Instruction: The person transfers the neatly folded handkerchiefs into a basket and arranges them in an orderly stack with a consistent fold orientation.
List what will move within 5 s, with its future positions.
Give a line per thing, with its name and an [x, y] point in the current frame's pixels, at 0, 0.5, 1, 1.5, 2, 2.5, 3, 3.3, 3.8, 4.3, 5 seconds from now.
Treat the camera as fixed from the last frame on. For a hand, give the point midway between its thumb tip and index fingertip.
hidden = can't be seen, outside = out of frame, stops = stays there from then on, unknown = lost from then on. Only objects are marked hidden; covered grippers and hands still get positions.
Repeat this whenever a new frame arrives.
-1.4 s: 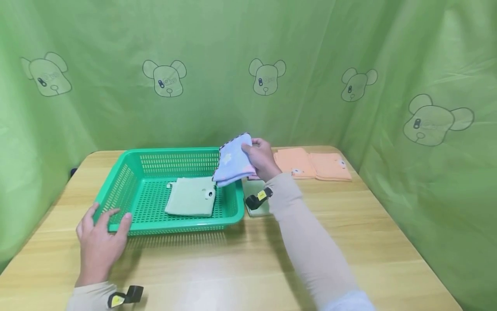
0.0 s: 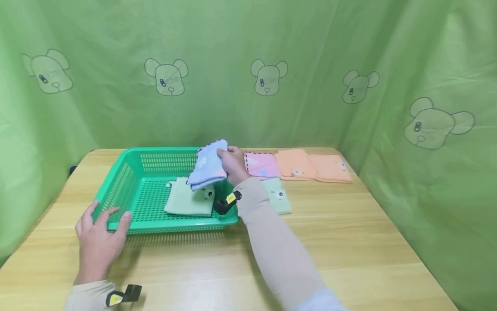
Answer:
blue floral handkerchief: [207, 165] [196, 169] [193, 172] [183, 176] [191, 189] [189, 187] [189, 193] stops
right hand: [232, 149] [221, 153] [218, 159] [210, 167] [218, 182] [218, 178] [217, 182] [222, 182] [222, 176] [223, 172] [224, 164]

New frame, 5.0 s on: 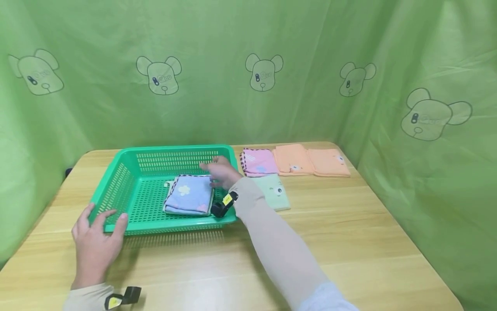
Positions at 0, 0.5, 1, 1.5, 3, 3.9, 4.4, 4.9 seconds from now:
light green handkerchief: [272, 192] [272, 192] [272, 192] [272, 192] [263, 194] [263, 192] [263, 190] [263, 187]
right hand: [221, 162] [233, 151] [254, 147] [273, 154] [290, 181] [287, 179] [283, 177] [281, 173]

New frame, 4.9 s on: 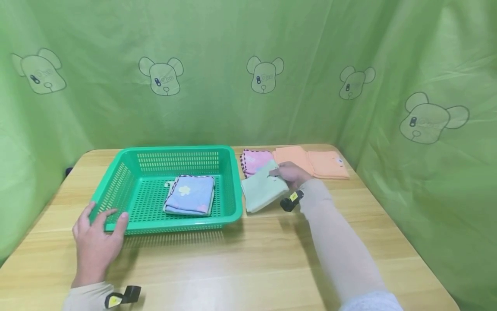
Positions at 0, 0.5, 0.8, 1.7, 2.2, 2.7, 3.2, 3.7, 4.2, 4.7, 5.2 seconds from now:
light green handkerchief: [264, 187] [263, 182] [262, 180] [260, 173] [260, 169] [261, 163] [262, 158] [261, 152] [259, 149] [255, 144] [247, 145]
right hand: [281, 174] [278, 168] [276, 165] [277, 158] [277, 153] [280, 147] [281, 141] [280, 136] [278, 132] [276, 127] [269, 127]

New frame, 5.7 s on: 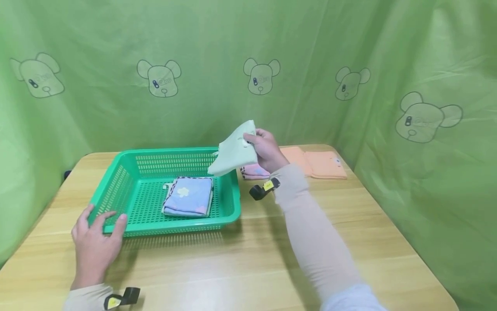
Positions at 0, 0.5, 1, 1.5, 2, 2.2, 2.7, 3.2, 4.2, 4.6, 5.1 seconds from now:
light green handkerchief: [235, 150] [225, 155] [218, 160] [211, 163] [206, 166] [203, 169] [194, 174] [191, 180] [180, 177] [184, 189] [186, 190]
right hand: [255, 133] [247, 139] [240, 143] [233, 147] [228, 150] [226, 152] [216, 156] [213, 163] [208, 167] [212, 177] [214, 174]

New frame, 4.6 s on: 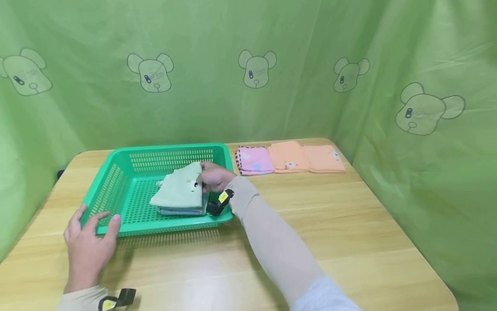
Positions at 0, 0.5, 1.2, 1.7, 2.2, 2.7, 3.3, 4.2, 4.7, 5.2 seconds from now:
orange handkerchief: [324, 159] [324, 159] [324, 159] [324, 159] [324, 159] [324, 159] [324, 159] [324, 159] [325, 159] [326, 171]
right hand: [208, 174] [210, 171] [209, 167] [213, 159] [215, 153] [223, 147] [259, 139] [311, 157] [320, 159] [328, 180]

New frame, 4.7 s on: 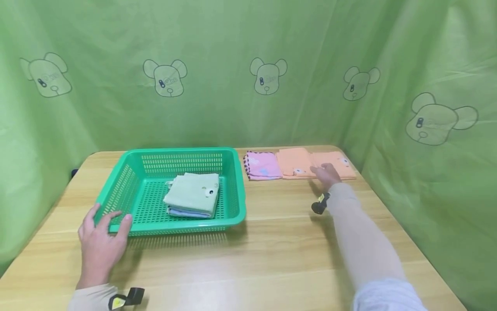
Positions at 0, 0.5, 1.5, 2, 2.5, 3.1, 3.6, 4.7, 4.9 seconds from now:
orange handkerchief: [334, 165] [335, 177] [334, 179] [331, 179] [331, 176] [328, 170] [326, 164] [312, 153] [310, 152]
right hand: [328, 165] [335, 187] [348, 179] [354, 180] [356, 170] [348, 160] [347, 151] [333, 141] [329, 140]

